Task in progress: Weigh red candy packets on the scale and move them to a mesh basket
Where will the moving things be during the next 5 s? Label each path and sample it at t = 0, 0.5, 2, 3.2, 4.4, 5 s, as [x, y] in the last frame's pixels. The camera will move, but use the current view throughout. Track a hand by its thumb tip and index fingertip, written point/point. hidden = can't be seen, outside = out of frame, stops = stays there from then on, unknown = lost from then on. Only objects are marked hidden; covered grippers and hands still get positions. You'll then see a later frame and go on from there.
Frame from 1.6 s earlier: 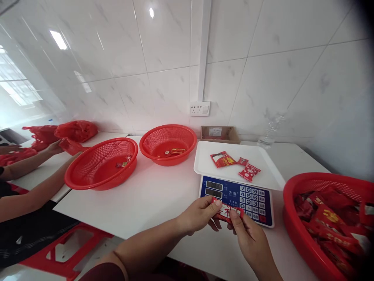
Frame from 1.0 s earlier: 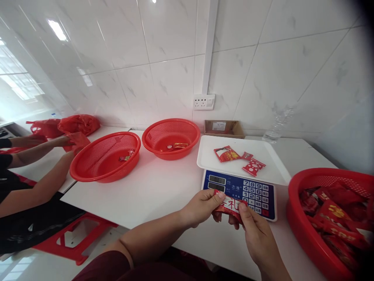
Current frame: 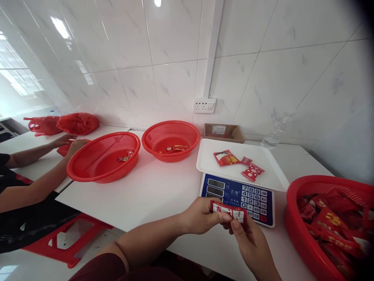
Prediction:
red and white lettered candy packet: [228, 212] [229, 215] [261, 172] [252, 166] stops
large red and gold candy packet: hidden hidden hidden outside [228, 209] [244, 201]
left hand: [232, 216]/[227, 221] [235, 222]/[235, 227] [258, 175]/[256, 163] [235, 225]/[242, 228] [222, 188]/[240, 204] [224, 207]/[234, 205]
right hand: [230, 218]/[223, 214] [233, 214]/[227, 224] [313, 269]/[303, 273] [364, 203]/[359, 200] [224, 200]/[220, 202] [238, 189]/[237, 188]

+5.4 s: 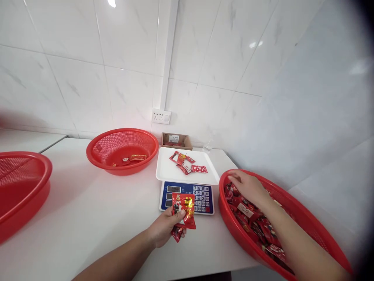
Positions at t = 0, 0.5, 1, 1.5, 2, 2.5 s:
dark red patterned candy packet: hidden [238, 189] [240, 176] [227, 169] [207, 173] [207, 171]
right hand: [230, 177]/[226, 175] [234, 189]/[239, 191] [241, 176]/[241, 173] [226, 169]/[227, 168] [202, 175]/[203, 172] [206, 173]/[208, 172]

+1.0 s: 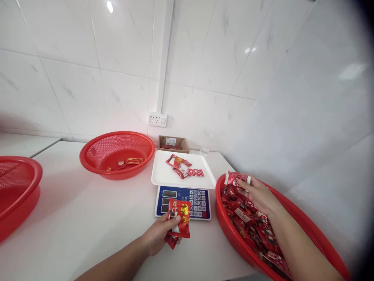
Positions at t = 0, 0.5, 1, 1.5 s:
dark red patterned candy packet: [237, 180] [222, 173] [203, 177] [203, 175]
right hand: [237, 180]/[238, 176] [222, 173]/[223, 172] [198, 179]/[199, 176] [202, 178]/[204, 177]

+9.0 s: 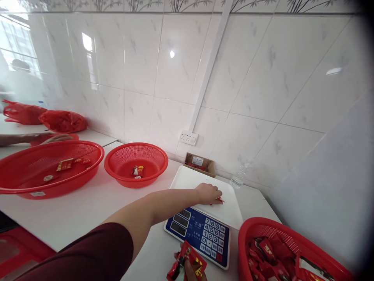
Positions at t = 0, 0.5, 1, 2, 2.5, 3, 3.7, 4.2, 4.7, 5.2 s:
large red and gold candy packet: hidden hidden [194, 264] [197, 208] [199, 194] [203, 188] stops
small dark red candy packet: hidden hidden [179, 271] [192, 225] hidden hidden [197, 192] stops
left hand: [223, 204]/[217, 198] [182, 166]/[178, 166] [168, 194]/[169, 189] [173, 222]/[177, 224] [175, 236]/[178, 239] [176, 238]/[178, 240] [178, 233]/[180, 238] [180, 239]/[182, 245] [180, 241]/[183, 246] [181, 245]/[184, 250]

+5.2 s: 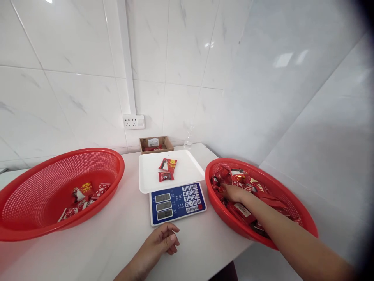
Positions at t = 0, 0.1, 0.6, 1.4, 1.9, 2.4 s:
bunch of small red and orange candies: hidden hidden [221, 187] [199, 161] [182, 169] [184, 174]
right hand: [220, 193]/[219, 186] [219, 194]/[218, 189] [222, 192]/[218, 189] [198, 160]/[198, 159] [177, 157]/[177, 160] [183, 158]/[179, 155]

